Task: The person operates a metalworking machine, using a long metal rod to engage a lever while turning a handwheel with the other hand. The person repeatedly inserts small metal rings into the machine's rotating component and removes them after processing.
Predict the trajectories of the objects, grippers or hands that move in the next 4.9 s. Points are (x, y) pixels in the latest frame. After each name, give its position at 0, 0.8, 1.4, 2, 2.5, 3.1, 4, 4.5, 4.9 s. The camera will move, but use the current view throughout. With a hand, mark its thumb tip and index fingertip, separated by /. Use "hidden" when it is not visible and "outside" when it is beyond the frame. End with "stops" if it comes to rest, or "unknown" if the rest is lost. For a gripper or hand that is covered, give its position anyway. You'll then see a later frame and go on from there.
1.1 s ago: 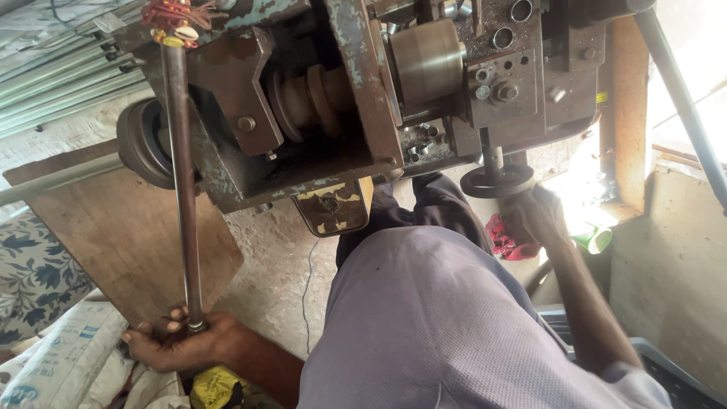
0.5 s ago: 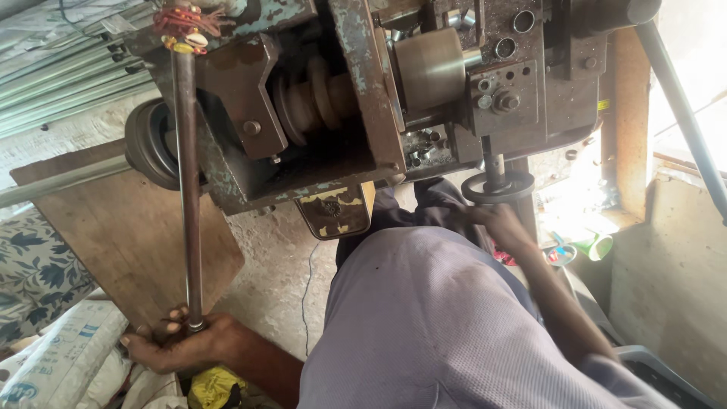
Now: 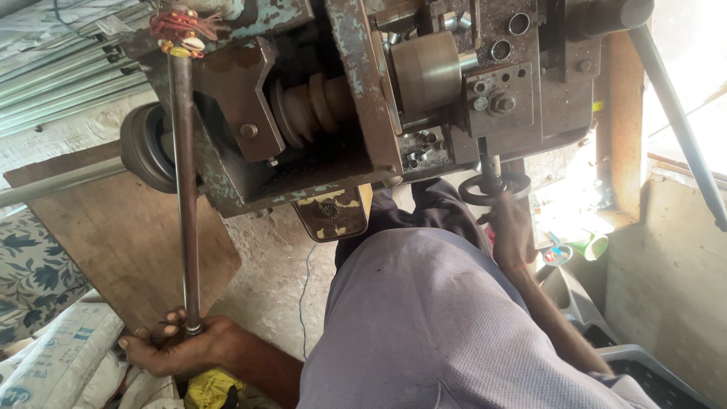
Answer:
right hand: (506, 192)/(489, 212) (480, 201)/(484, 191) (479, 191)/(479, 187) (497, 196)/(483, 208) (533, 182)/(504, 193) (473, 215)/(466, 214) (489, 194)/(478, 211) (539, 182)/(506, 202) (473, 190)/(471, 195)

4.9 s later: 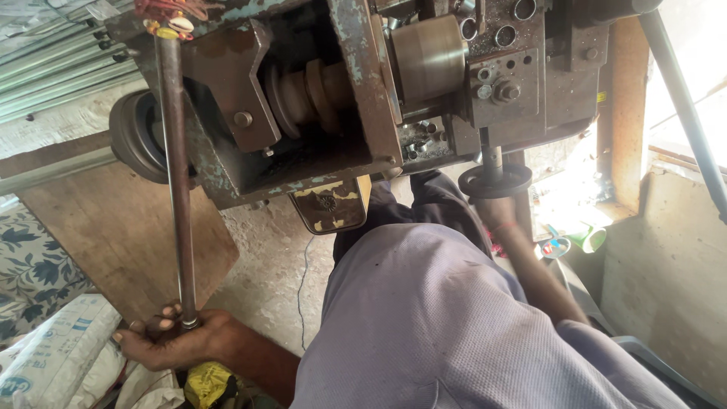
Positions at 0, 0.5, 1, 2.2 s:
right hand: (473, 183)/(470, 187) (488, 185)/(484, 180) (485, 182)/(487, 181) (468, 183)/(468, 177)

